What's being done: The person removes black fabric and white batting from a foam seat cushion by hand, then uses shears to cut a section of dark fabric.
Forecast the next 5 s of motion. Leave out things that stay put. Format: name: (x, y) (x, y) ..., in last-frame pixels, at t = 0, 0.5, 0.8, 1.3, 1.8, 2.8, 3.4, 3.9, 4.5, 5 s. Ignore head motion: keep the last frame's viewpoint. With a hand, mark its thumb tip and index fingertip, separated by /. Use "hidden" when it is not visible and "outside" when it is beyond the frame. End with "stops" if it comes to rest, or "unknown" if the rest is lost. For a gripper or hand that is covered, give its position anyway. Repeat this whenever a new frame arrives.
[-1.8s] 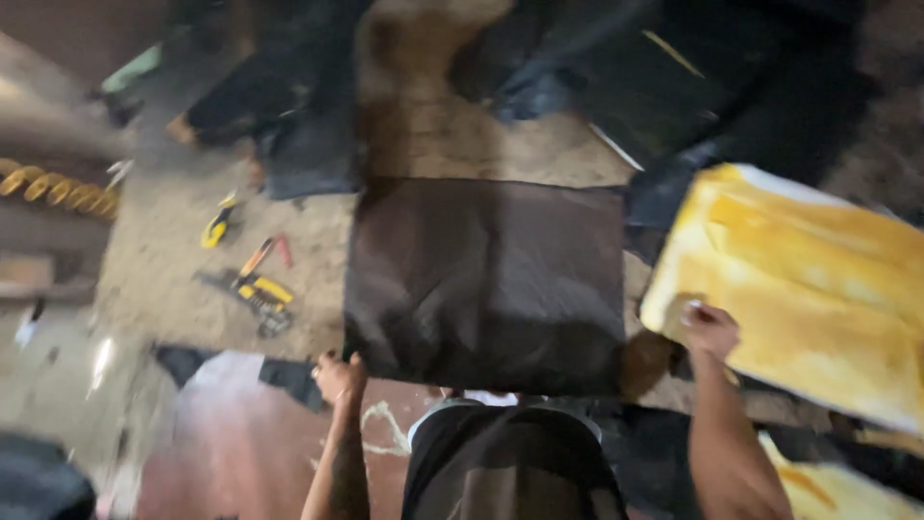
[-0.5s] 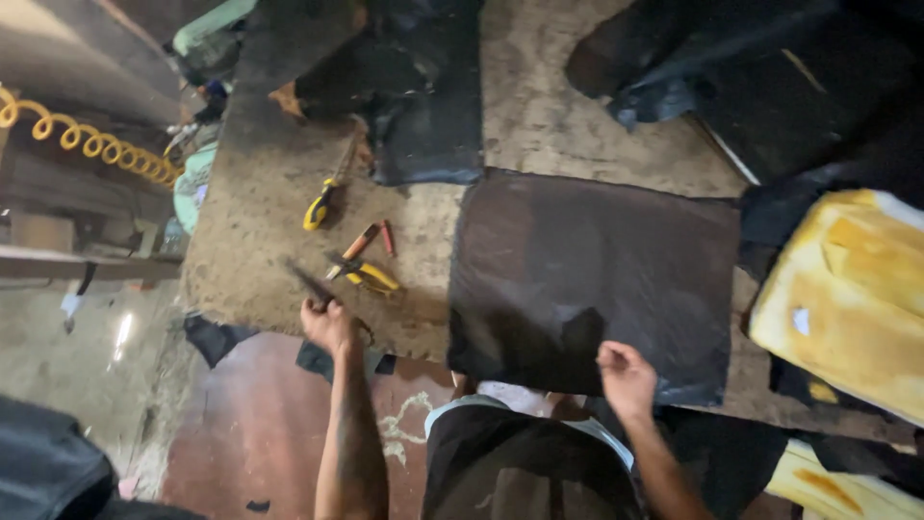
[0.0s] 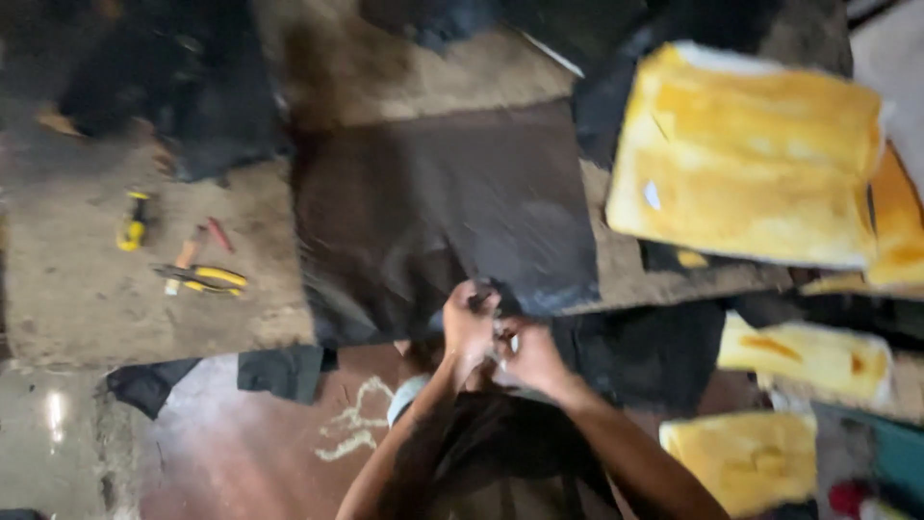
metal shears: (498, 329) (577, 330) (567, 378) (562, 380) (551, 334) (550, 345) (552, 344) (546, 332) (543, 315) (544, 296)
left hand: (490, 299)/(477, 286) (519, 313)/(515, 325) (537, 313)/(531, 316) (538, 310)/(538, 322) (538, 313)/(536, 321) (539, 315)/(537, 320) (536, 317)/(535, 324) (536, 317)/(535, 332) (532, 330)/(527, 341) (532, 332)/(528, 341)
right hand: (493, 342)/(492, 330) (569, 368)/(575, 370) (572, 425)/(571, 430) (567, 425)/(564, 428) (563, 394)/(555, 396) (555, 389)/(555, 389) (560, 390)/(558, 390) (548, 366)/(551, 375) (544, 347)/(548, 354) (541, 328)/(548, 333)

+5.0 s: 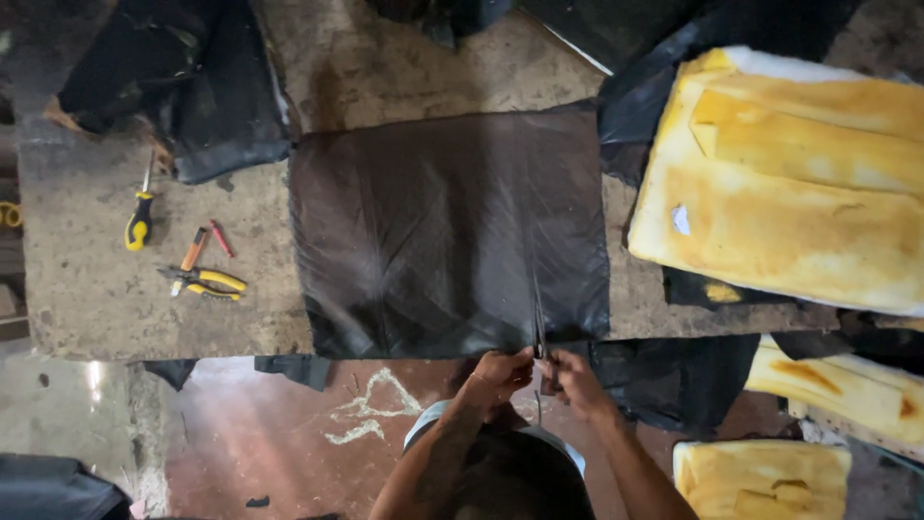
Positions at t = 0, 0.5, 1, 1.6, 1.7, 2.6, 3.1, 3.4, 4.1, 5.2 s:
metal shears: (540, 325) (537, 317) (534, 315) (535, 302) (534, 299) (529, 266) (528, 250) (527, 226) (523, 208) (515, 136)
left hand: (532, 351)/(528, 359) (533, 351)/(528, 360) (530, 351)/(524, 362) (531, 353)/(525, 364) (531, 353)/(526, 363) (530, 351)/(523, 360) (531, 350)/(524, 357) (530, 349)/(525, 358) (530, 346)/(524, 358) (528, 337)/(512, 341)
right hand: (535, 359)/(542, 364) (537, 353)/(540, 361) (532, 353)/(536, 362) (531, 343)/(537, 352) (531, 337)/(537, 345) (528, 301)/(538, 315) (523, 282)/(534, 291) (524, 263)/(531, 273) (526, 241)/(531, 242) (513, 165)/(523, 168)

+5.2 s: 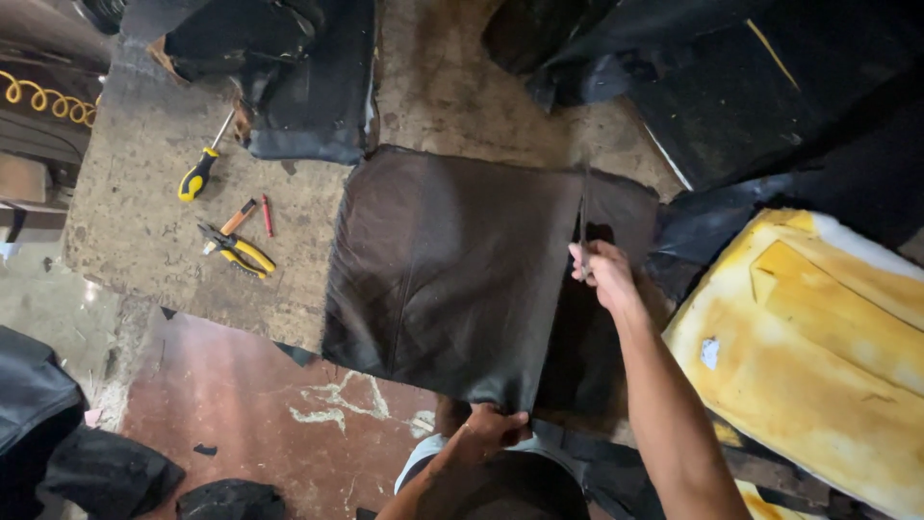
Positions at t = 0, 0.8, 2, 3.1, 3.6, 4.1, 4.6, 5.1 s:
metal shears: (583, 224) (613, 277) (379, 425) (378, 405) (389, 379) (389, 374) (384, 375) (385, 360)
dark brown fabric panel: (484, 282) (474, 284) stops
left hand: (528, 416)/(510, 412) (487, 403)/(491, 413) (384, 381)/(383, 382) (379, 382)/(375, 389) (386, 386)/(382, 383) stops
right hand: (572, 250)/(580, 256) (595, 291)/(597, 298) (363, 474)/(366, 463) (365, 448)/(367, 448) (372, 417)/(378, 426) (371, 412)/(380, 419) (365, 409)/(374, 417) (370, 395)/(377, 408)

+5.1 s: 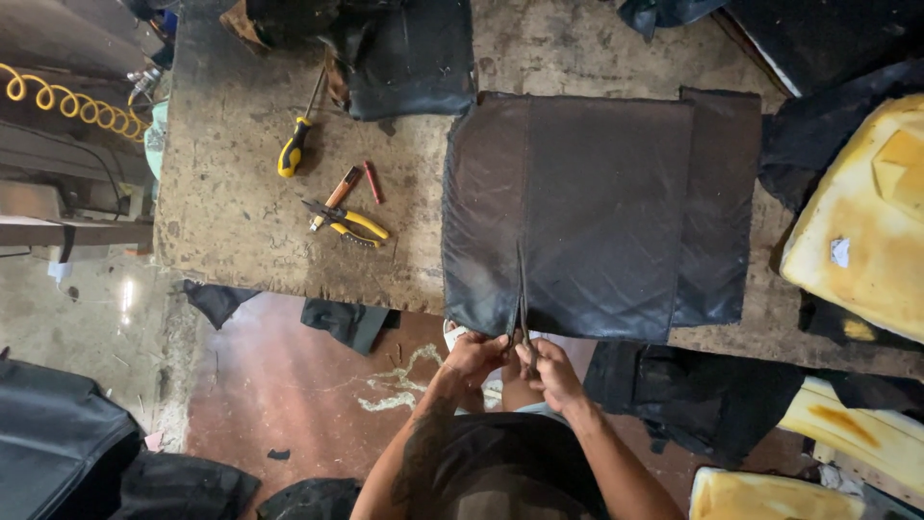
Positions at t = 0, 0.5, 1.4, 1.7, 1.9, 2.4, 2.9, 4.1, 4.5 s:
metal shears: (521, 308) (522, 303) (521, 335) (520, 303) (518, 294) (520, 288) (519, 289) (519, 272) (520, 260)
left hand: (511, 338)/(507, 338) (510, 342)/(505, 339) (481, 328)/(477, 333) (494, 337)/(484, 342) stops
right hand: (516, 344)/(522, 357) (513, 334)/(519, 346) (521, 372)/(520, 378) (513, 338)/(515, 350) (512, 326)/(514, 337) (509, 324)/(513, 333) (506, 326)/(510, 331) (509, 302)/(514, 312) (511, 289)/(515, 299)

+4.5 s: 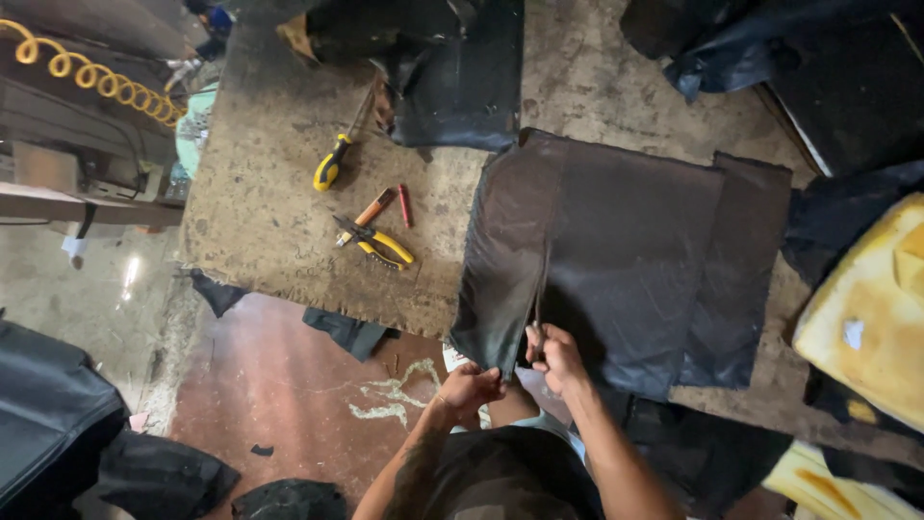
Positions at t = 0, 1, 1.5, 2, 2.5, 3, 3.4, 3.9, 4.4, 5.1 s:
metal shears: (540, 300) (554, 253) (553, 238) (562, 212) (567, 180) (569, 162) (594, 198) (678, 362) (781, 349) (908, 449)
dark brown fabric strip: (741, 274) (741, 274) (741, 274) (741, 274) (741, 274) (741, 274) (741, 274) (741, 274) (741, 274) outside
dark brown fabric strip: hidden hidden hidden (513, 253) (513, 251) (514, 249) (514, 245) (509, 243) (497, 236) (597, 100)
left hand: (503, 369)/(495, 374) (500, 368)/(500, 373) (500, 367)/(496, 370) (499, 366)/(495, 370) (497, 366)/(491, 367) (499, 363)/(495, 364) (499, 362)/(493, 358) (448, 321)/(442, 316) (484, 364)/(481, 327) (613, 136)/(606, 104)
right hand: (528, 327)/(531, 338) (542, 295)/(547, 296) (545, 273)/(551, 276) (553, 246)/(557, 251) (557, 211)/(563, 220) (563, 194)/(568, 197) (578, 231)/(583, 236) (651, 376)/(658, 381) (754, 388)/(754, 376) outside

